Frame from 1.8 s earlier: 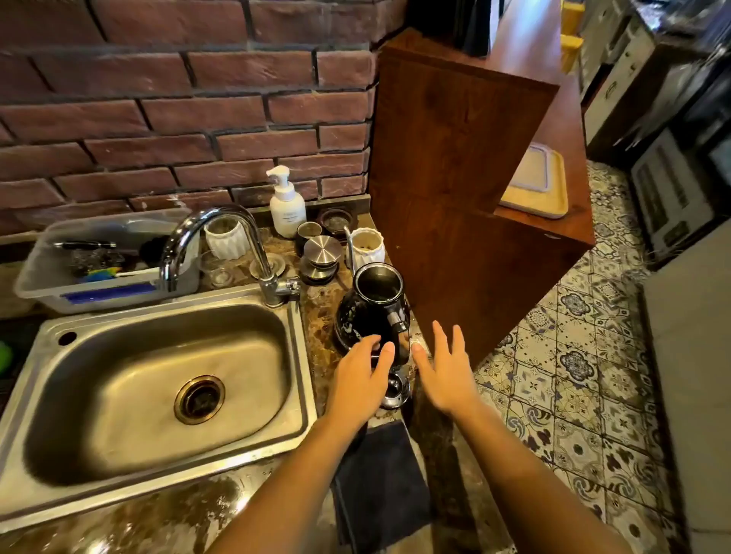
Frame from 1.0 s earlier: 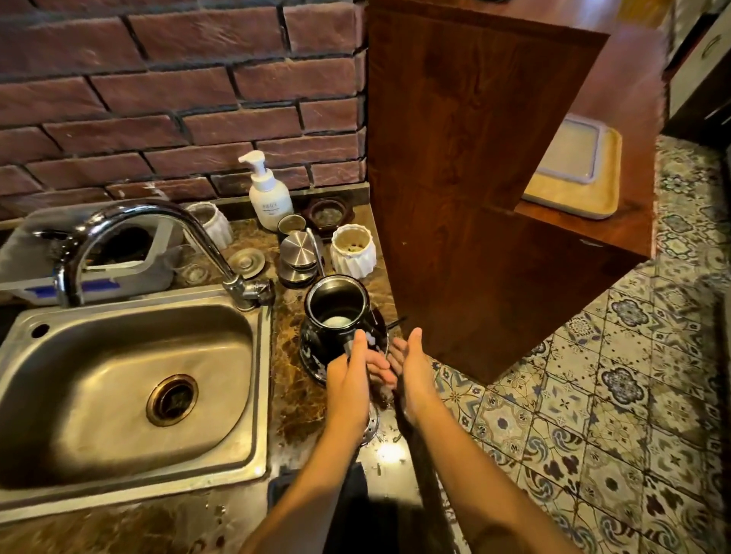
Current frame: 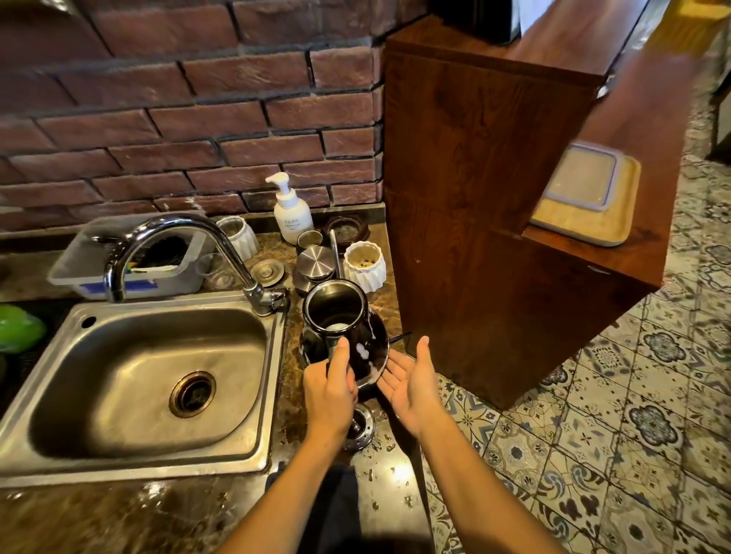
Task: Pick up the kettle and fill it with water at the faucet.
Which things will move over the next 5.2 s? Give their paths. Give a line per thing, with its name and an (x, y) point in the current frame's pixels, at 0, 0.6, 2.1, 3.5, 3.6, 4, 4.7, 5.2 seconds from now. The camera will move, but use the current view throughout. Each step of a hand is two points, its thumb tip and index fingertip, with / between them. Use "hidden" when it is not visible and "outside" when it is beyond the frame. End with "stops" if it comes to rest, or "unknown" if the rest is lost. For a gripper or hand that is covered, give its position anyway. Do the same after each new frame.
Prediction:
black gooseneck kettle: (340, 334) (277, 347) outside (60, 384) (70, 374) (82, 346) (91, 342) (107, 351)
left hand: (348, 342)/(355, 391) (277, 353)/(286, 409) (9, 456)/(1, 517) (61, 386)/(92, 418) (73, 375)/(106, 398) (92, 341)/(98, 373) (101, 334)/(90, 383) (99, 348)/(99, 395)
right hand: (419, 336)/(380, 352) (374, 347)/(344, 362) (182, 416)/(170, 431) (197, 388)/(172, 405) (209, 380)/(185, 399) (236, 326)/(273, 324) (273, 302)/(272, 303) (289, 300)/(288, 301)

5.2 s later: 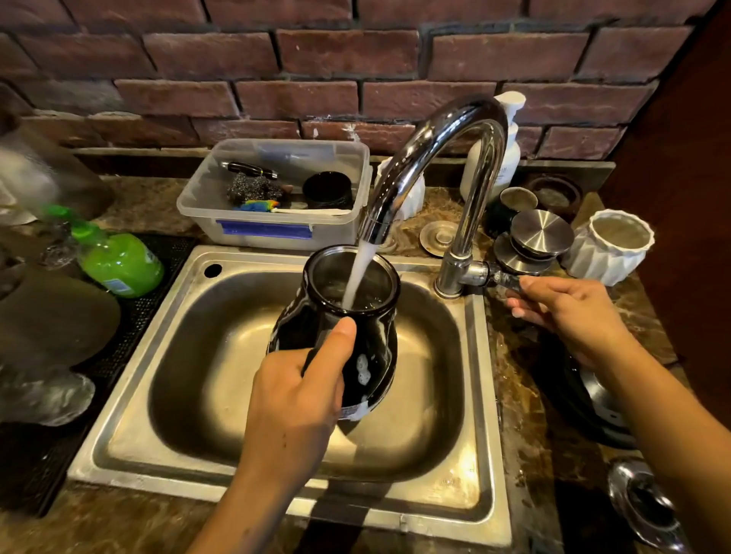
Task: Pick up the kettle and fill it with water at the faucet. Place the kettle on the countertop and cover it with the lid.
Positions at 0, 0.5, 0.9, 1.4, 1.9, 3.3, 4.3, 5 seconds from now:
black gooseneck kettle: (340, 331) (342, 352) (338, 356) (342, 355) (343, 353) (350, 349) (335, 401) (247, 507)
left hand: (351, 328)/(314, 402) (350, 356)/(331, 433) (350, 370)/(326, 435) (329, 407)/(346, 366) (352, 360)/(333, 426) (361, 353)/(333, 426) (341, 473)/outside outside
right hand: (523, 282)/(512, 283) (523, 280)/(512, 281) (522, 279)/(513, 281) (523, 279)/(511, 283) (524, 278)/(511, 282) (502, 294)/(505, 275) (431, 414)/(392, 436) (375, 525)/(328, 541)

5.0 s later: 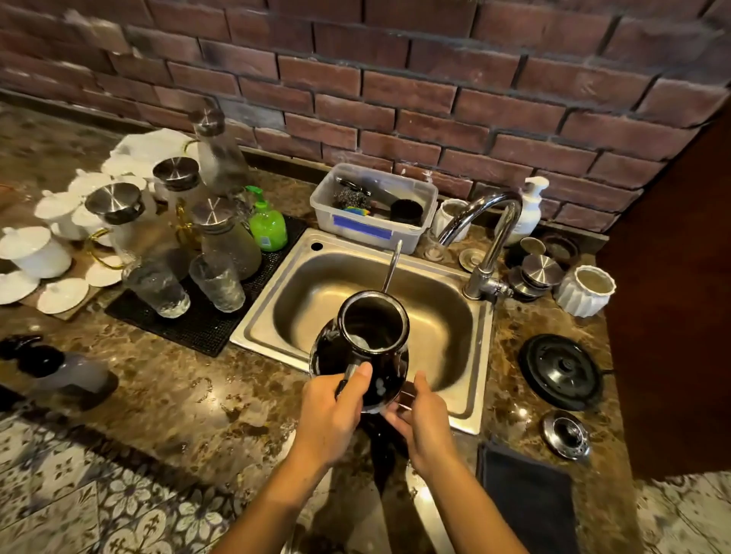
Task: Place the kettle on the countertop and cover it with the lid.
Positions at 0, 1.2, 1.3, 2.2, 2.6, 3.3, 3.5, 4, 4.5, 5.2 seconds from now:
black gooseneck kettle: (363, 348) (324, 423) (324, 423) (329, 414) (325, 413) (326, 421) stops
round metal kettle lid with black knob: (565, 434) (565, 434) (565, 434) (565, 434) (565, 434) (565, 434) (565, 434) (558, 432) (548, 431) (528, 429)
left hand: (366, 366)/(355, 420) (298, 455)/(295, 508) (299, 452)/(295, 508) (311, 444)/(301, 500) (308, 452)/(270, 478) (439, 440)/(445, 429) (492, 444)/(491, 434) (556, 437)/(552, 443) (552, 423)/(551, 427) (529, 423)/(535, 425)
right hand: (418, 374)/(391, 381) (387, 434)/(355, 447) (388, 434)/(356, 447) (389, 430)/(359, 437) (384, 431)/(359, 439) (466, 429)/(475, 416) (514, 437)/(521, 425) (577, 442)/(578, 433) (579, 434)/(577, 421) (564, 424)/(559, 423)

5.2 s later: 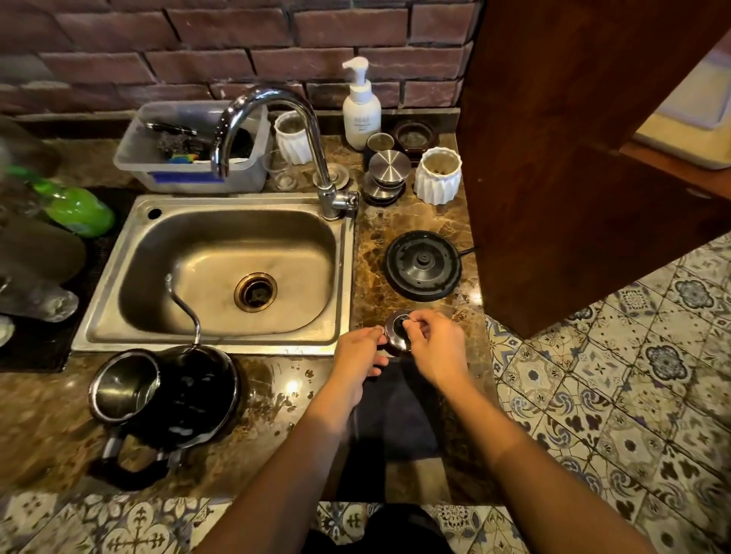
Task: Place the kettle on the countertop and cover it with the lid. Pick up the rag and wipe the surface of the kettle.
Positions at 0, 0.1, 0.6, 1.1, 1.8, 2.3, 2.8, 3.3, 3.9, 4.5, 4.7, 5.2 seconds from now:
round metal kettle lid with black knob: (401, 330) (393, 332) (352, 345) (293, 356) (171, 369) (103, 391) (108, 385) (114, 384) (118, 382) (120, 388) stops
left hand: (379, 330)/(387, 329) (371, 334)/(378, 334) (319, 353)/(332, 354) (246, 371)/(261, 367) (111, 390)/(131, 375) (64, 410)/(53, 419) (64, 412)/(88, 390) (75, 413)/(79, 368) (77, 413)/(86, 370) (61, 407)/(62, 378) (137, 431)/(146, 414) (371, 466)/(382, 443)
right hand: (409, 320)/(408, 319) (401, 325)/(399, 324) (354, 339)/(354, 339) (289, 353)/(292, 349) (151, 369)/(156, 361) (92, 382)/(100, 371) (88, 386)/(99, 372) (107, 411)/(119, 367) (116, 409)/(133, 367) (135, 426)/(156, 377) (237, 447)/(246, 407) (429, 450)/(434, 434)

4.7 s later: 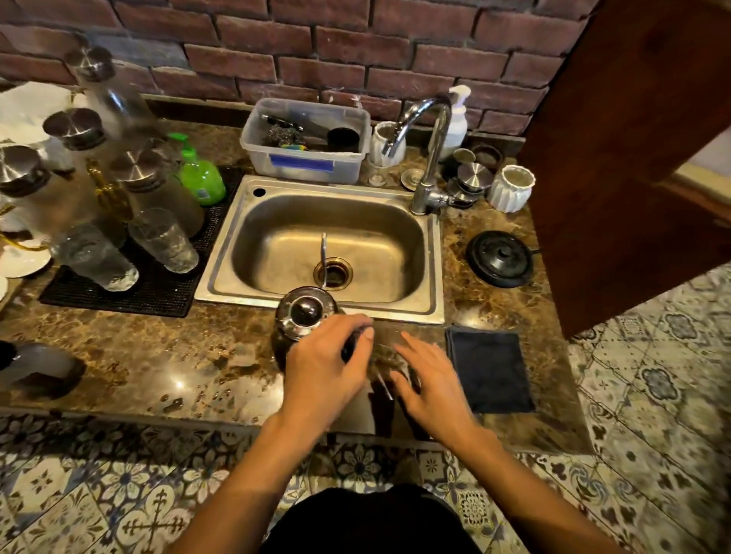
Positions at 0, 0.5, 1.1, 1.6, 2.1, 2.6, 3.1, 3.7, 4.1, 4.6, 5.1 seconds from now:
dark navy rag: (490, 369) (490, 369) (490, 363) (485, 358) (453, 321) (383, 325) (340, 357) (344, 352) (327, 344) (341, 358) (339, 313)
left hand: (367, 331)/(370, 321) (497, 401)/(499, 386) (527, 396)/(505, 370) (488, 357)/(479, 349) (454, 312)/(450, 308) (369, 308)/(370, 302) (336, 336)/(344, 336) (340, 287)/(337, 286) (334, 281)/(339, 273) stops
right hand: (393, 373)/(393, 346) (530, 399)/(529, 389) (524, 377)/(529, 367) (518, 347)/(515, 340) (493, 314)/(498, 313) (398, 325)/(405, 327) (361, 341)/(351, 332) (349, 342)/(358, 320) (334, 314)/(337, 296) (342, 353)/(358, 334) (336, 315)/(331, 300)

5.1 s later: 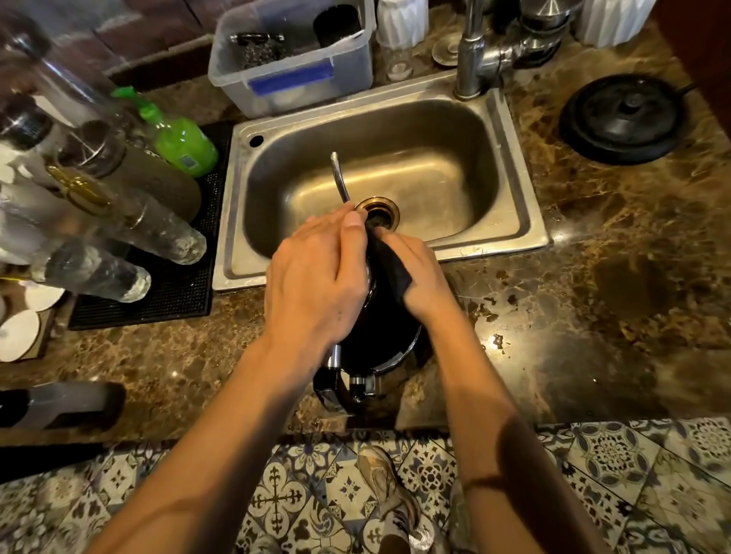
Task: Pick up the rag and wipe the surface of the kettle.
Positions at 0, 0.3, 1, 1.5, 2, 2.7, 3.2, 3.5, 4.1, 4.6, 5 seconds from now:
dark navy rag: (391, 265) (409, 318) (410, 304) (408, 306) (407, 330) (396, 310) (391, 267) (366, 228) (224, 166) outside outside
left hand: (352, 213)/(368, 209) (351, 211)/(368, 211) (350, 209)/(369, 200) (348, 216)/(361, 204) (345, 206)/(366, 198) (343, 209)/(356, 200) (350, 205)/(362, 191) (307, 195)/(324, 170) outside/(296, 19) unknown
right hand: (384, 269)/(374, 251) (400, 328)/(416, 303) (398, 305)/(411, 275) (394, 315)/(411, 281) (372, 354)/(412, 310) (376, 329)/(400, 288) (398, 254)/(374, 261) (389, 195)/(356, 206) outside/(210, 48) unknown

